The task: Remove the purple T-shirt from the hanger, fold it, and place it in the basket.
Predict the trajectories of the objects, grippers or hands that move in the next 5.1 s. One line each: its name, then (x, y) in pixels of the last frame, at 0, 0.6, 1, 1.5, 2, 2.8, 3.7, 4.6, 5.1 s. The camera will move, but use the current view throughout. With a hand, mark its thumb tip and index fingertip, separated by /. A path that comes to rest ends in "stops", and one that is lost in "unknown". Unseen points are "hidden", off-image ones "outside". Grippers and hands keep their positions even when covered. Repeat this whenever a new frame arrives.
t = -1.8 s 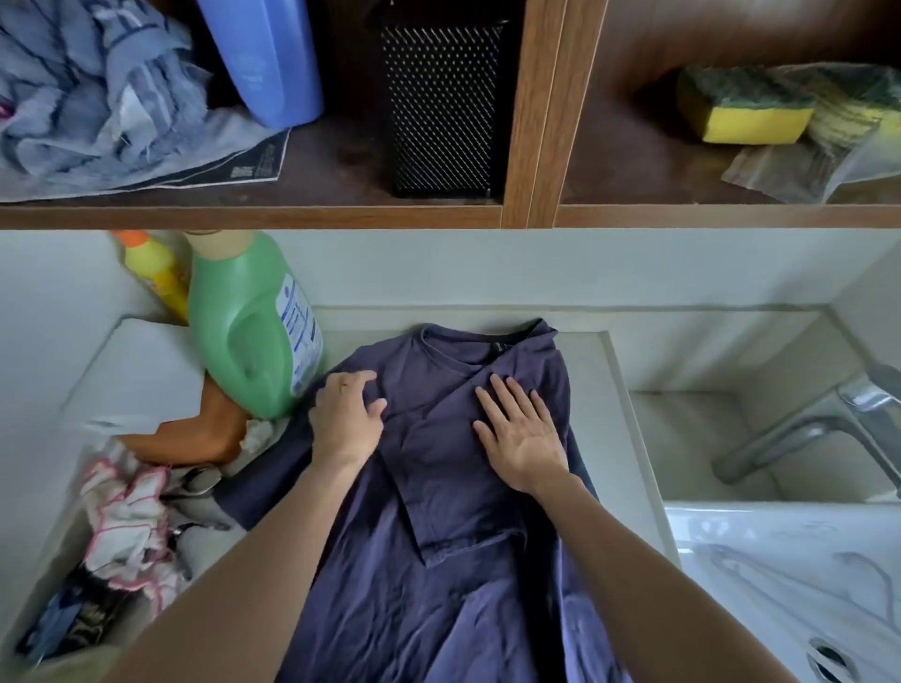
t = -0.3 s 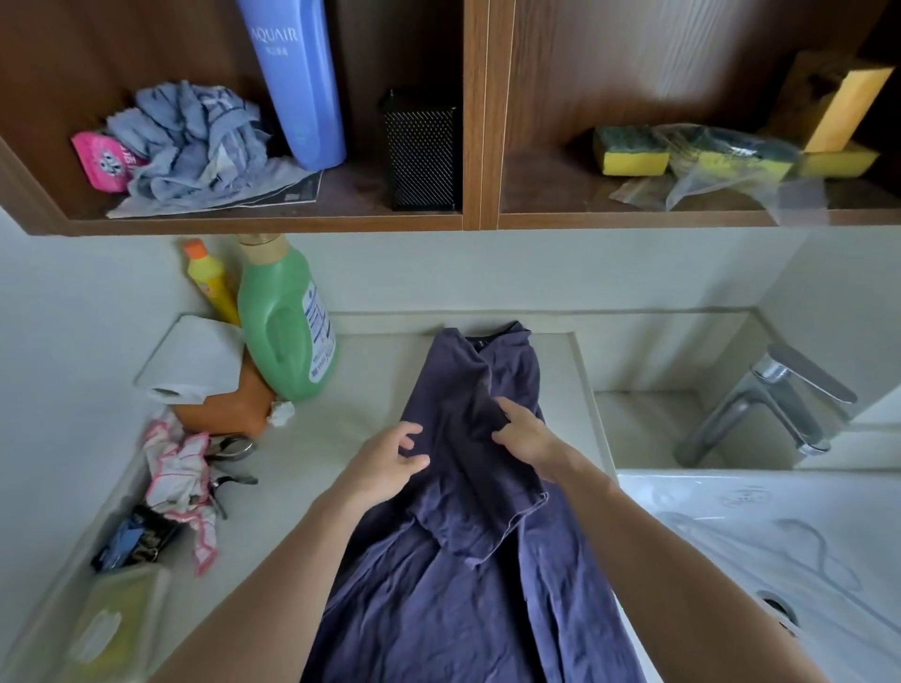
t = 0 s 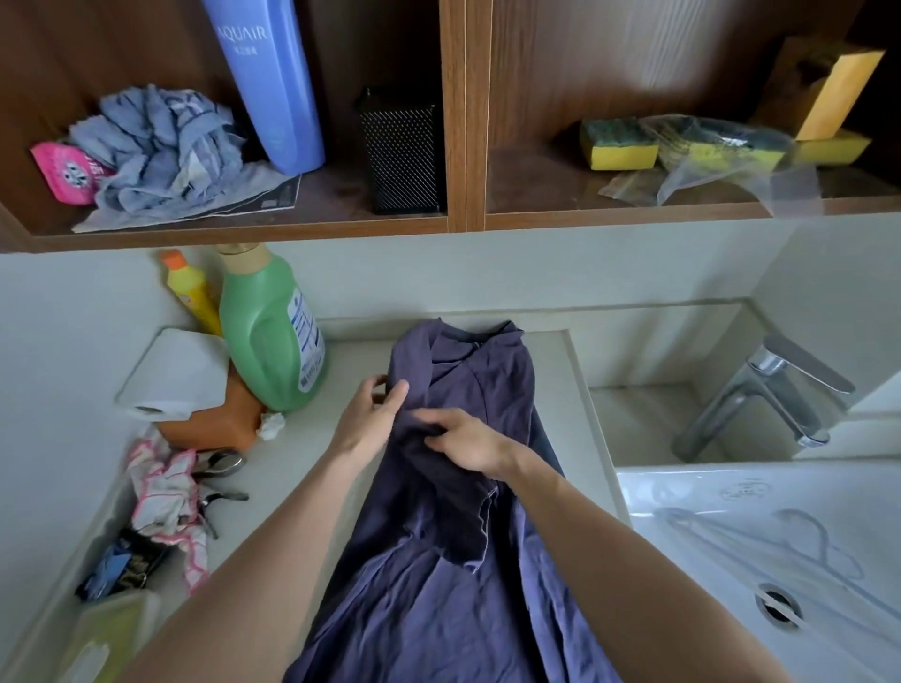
purple T-shirt: (453, 528) (448, 496) (460, 495) (459, 510) (457, 537) (469, 581) (449, 666) (452, 645) (456, 637)
left hand: (406, 382)/(390, 379) (356, 350)/(364, 349) (416, 367)/(408, 341) (435, 459)/(423, 425) (396, 552)/(362, 493) outside/(305, 642) outside outside outside
right hand: (437, 445)/(397, 422) (430, 418)/(427, 406) (488, 384)/(502, 371) (486, 417)/(508, 373) (493, 465)/(482, 456) (376, 649)/(379, 585) outside outside/(420, 680) outside

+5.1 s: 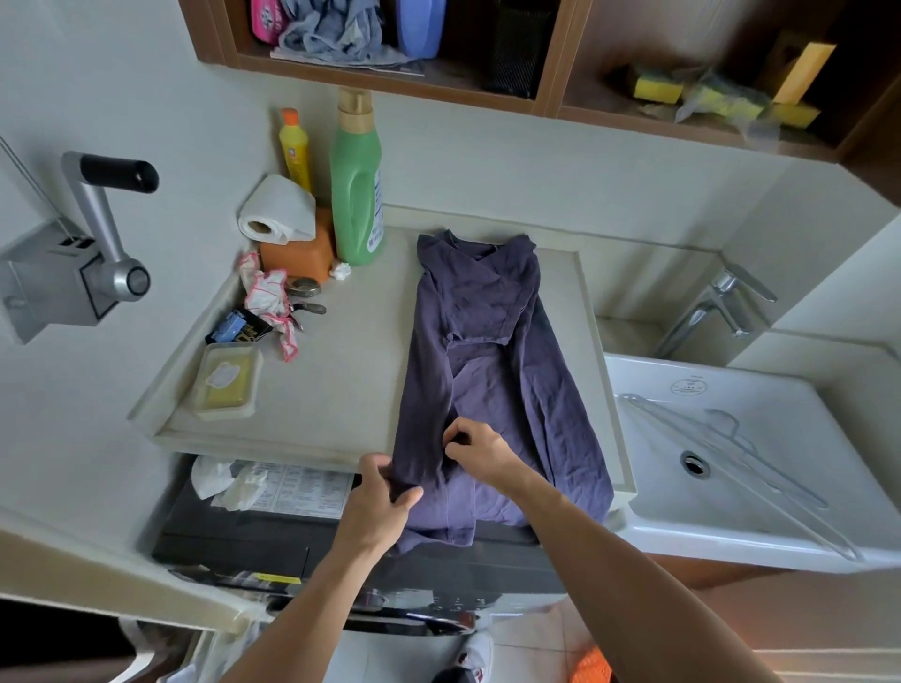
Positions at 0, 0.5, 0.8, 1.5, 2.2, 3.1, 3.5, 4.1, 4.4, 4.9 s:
purple T-shirt: (490, 387) (491, 388) (493, 372) (492, 377) (483, 363) (474, 332) (483, 314) (482, 357) stops
left hand: (417, 489)/(391, 467) (409, 491)/(387, 459) (422, 454)/(394, 443) (457, 406)/(441, 386) (472, 355)/(468, 324) (451, 226)/(438, 227) (451, 205)/(451, 199) (423, 289)/(417, 268) (411, 318)/(410, 299) (461, 312)/(454, 282)
right hand: (452, 449)/(444, 447) (472, 423)/(460, 417) (464, 394)/(457, 391) (495, 330)/(493, 332) (493, 325)/(500, 310) (521, 247)/(534, 252) (541, 229)/(546, 211) (539, 284)/(557, 264) (533, 325)/(550, 308) (508, 295)/(512, 278)

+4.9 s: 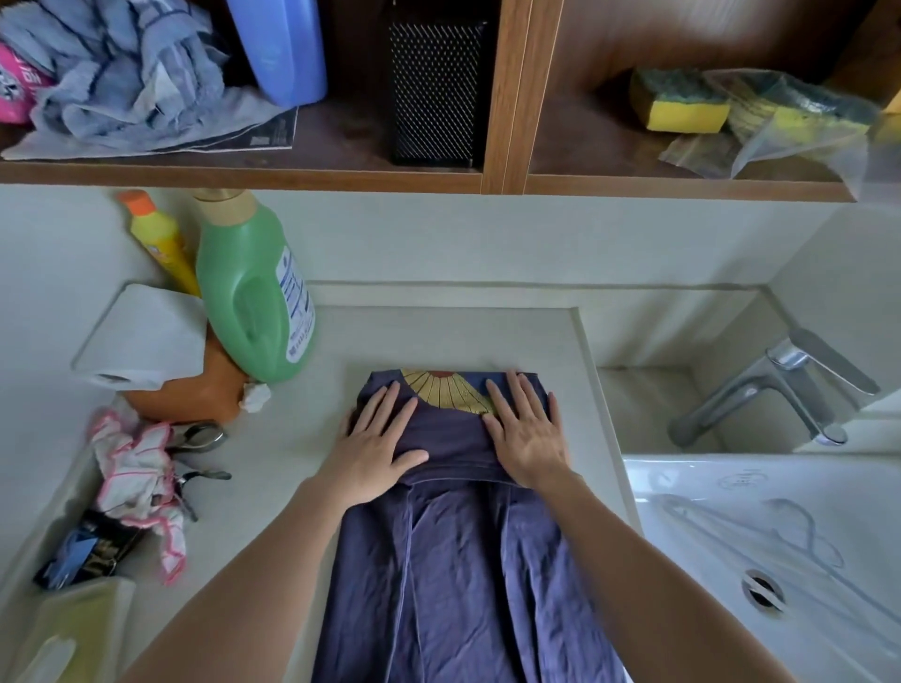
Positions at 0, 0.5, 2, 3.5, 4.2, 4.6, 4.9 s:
purple T-shirt: (458, 521) (458, 516) (467, 402) (464, 387) (480, 423) (478, 432) (486, 461)
left hand: (423, 447)/(411, 394) (398, 413)/(373, 372) (382, 345)/(386, 324) (390, 352)/(379, 345) (414, 433)/(386, 380) (411, 429)/(377, 402) (419, 438)/(409, 440)
right hand: (487, 411)/(491, 376) (516, 417)/(518, 377) (527, 334)/(530, 309) (526, 345)/(530, 335) (549, 408)/(563, 376) (544, 411)/(574, 407) (570, 417)/(580, 430)

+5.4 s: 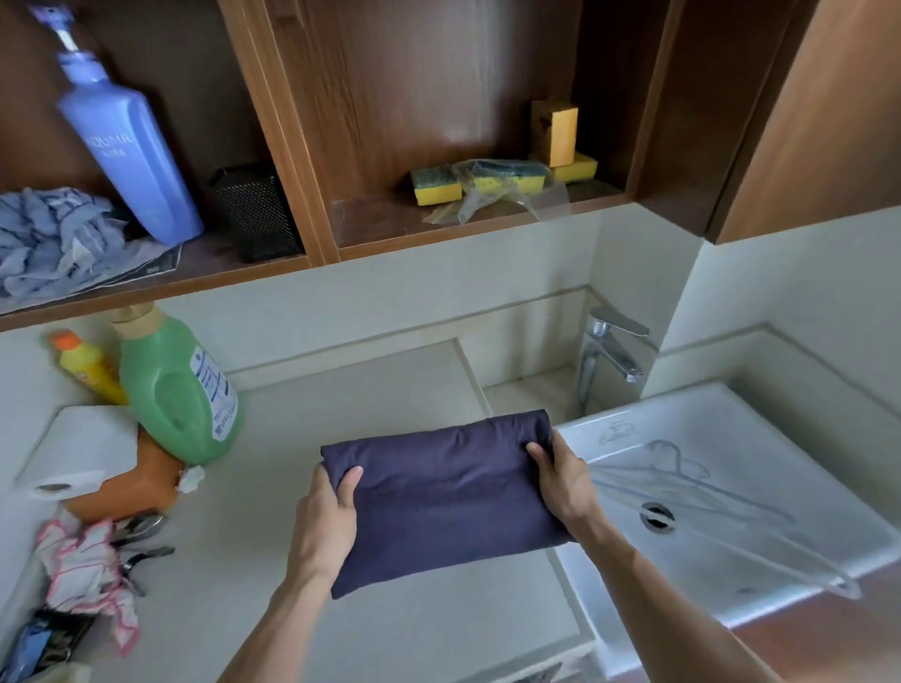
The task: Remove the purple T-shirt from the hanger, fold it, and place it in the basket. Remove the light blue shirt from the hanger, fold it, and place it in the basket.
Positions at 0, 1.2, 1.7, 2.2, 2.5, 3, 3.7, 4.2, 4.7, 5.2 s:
purple T-shirt: (443, 500) outside outside outside outside stops
left hand: (350, 463)/(344, 479) outside outside outside outside unknown
right hand: (531, 442)/(539, 454) outside outside outside outside unknown

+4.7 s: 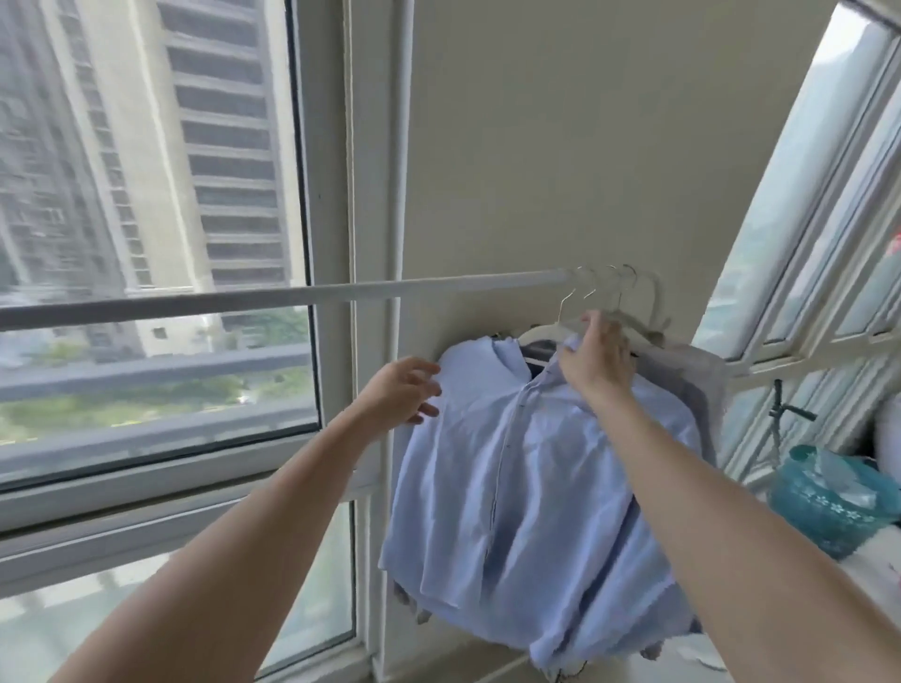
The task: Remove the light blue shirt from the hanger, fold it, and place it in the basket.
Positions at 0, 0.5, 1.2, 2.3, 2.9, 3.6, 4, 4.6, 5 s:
light blue button-up shirt: (542, 493) (526, 481) outside hidden hidden hidden hidden hidden hidden
white hanger with metal hook: (555, 334) (514, 323) outside hidden hidden hidden hidden hidden hidden
left hand: (435, 388)/(441, 378) (440, 380)/(427, 353) outside unknown
right hand: (564, 348)/(585, 325) (520, 332)/(521, 319) outside unknown

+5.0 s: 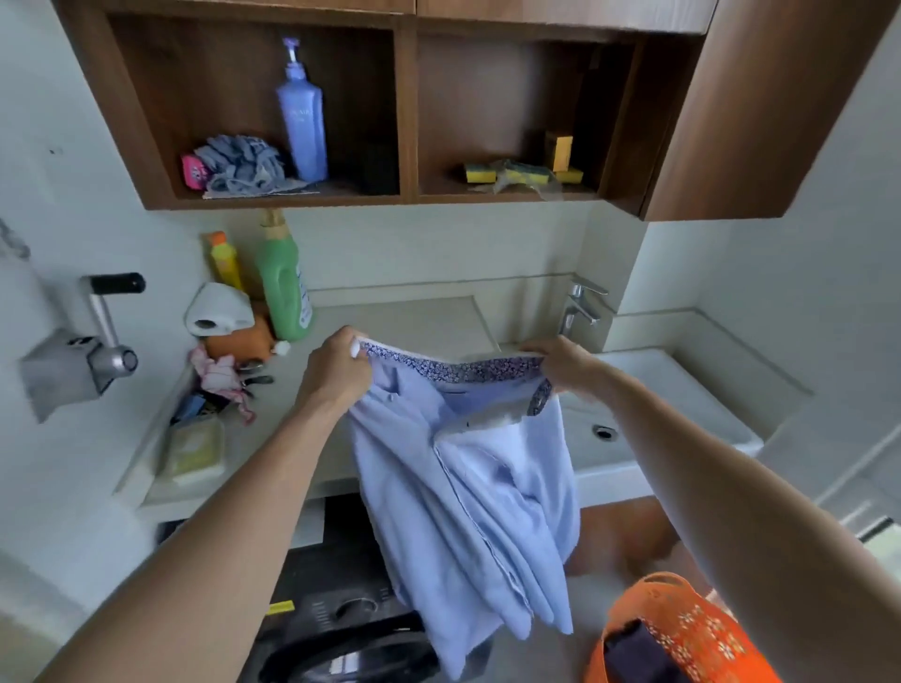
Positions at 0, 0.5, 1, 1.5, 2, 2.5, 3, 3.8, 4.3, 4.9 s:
light blue button-up shirt: (465, 493) (392, 505) (398, 390) (405, 346) (428, 380) (428, 397) (422, 401) (409, 380) (406, 370) (393, 371)
left hand: (356, 356)/(368, 354) (312, 329)/(305, 323) (291, 281)/(290, 287) (336, 250)/(333, 260) (384, 368)/(373, 341) (393, 389)/(388, 358) (389, 357)/(401, 336) (454, 293)/(463, 303) (438, 281)/(445, 280) (354, 253)/(366, 252)
right hand: (556, 367)/(515, 360) (473, 278)/(436, 279) (446, 260)/(421, 259) (442, 248)/(427, 241) (467, 329)/(468, 317) (488, 362)/(503, 362) (504, 394)/(522, 384) (465, 332)/(468, 335) (450, 263)/(440, 267) (487, 308)/(483, 304)

